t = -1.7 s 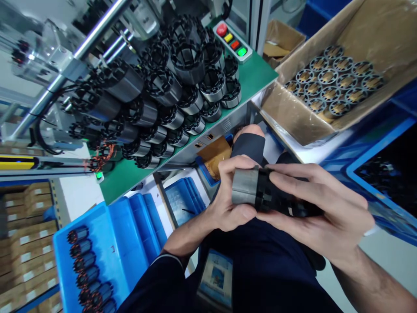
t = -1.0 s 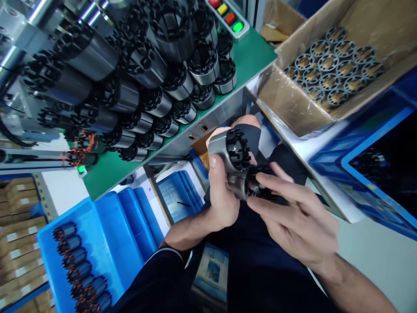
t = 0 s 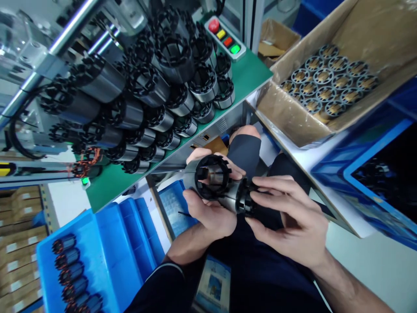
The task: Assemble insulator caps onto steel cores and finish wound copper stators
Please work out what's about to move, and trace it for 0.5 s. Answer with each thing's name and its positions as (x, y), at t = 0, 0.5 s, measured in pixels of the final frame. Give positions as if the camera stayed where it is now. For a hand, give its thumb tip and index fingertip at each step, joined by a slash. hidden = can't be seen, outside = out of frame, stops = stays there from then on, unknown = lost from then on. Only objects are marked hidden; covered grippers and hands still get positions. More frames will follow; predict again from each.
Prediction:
left hand: (182, 180)/(221, 172) (184, 188)/(213, 162)
right hand: (249, 212)/(250, 196) (246, 217)/(249, 210)

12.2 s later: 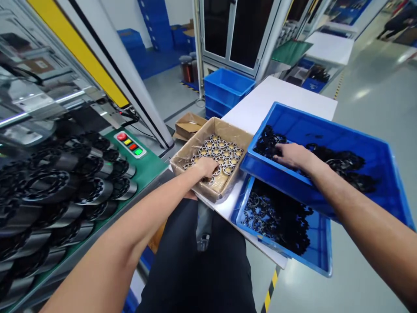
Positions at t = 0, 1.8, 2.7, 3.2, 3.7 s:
steel stator core: hidden hidden outside outside (119, 305)
black insulator cap: hidden outside outside outside (125, 312)
right hand: (269, 154)/(273, 149) outside outside/(108, 303) outside outside/(110, 299)

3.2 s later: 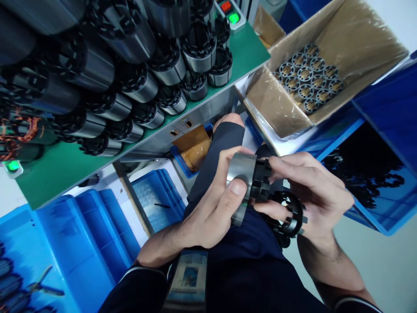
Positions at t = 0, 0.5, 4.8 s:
steel stator core: (241, 175) (238, 168) (229, 158)
steel stator core: (240, 211) (238, 206) (249, 199)
black insulator cap: (262, 179) (256, 173) (220, 151)
left hand: (241, 183)/(255, 156) (233, 168)/(247, 154) (240, 165)/(211, 138)
right hand: (248, 201)/(275, 159) (244, 202)/(264, 152) (238, 212)/(244, 181)

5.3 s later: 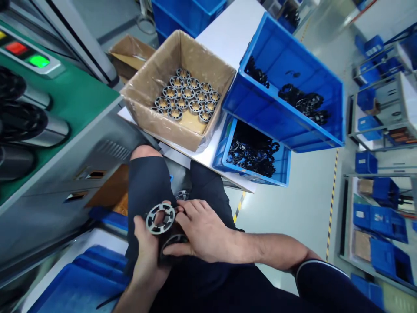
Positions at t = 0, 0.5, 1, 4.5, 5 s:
black insulator cap: hidden hidden hidden (162, 257) (149, 250)
right hand: (160, 261)/(172, 219) (232, 152)/(233, 145) (244, 148)/(247, 144) (162, 282)/(151, 242) (155, 279)/(144, 237)

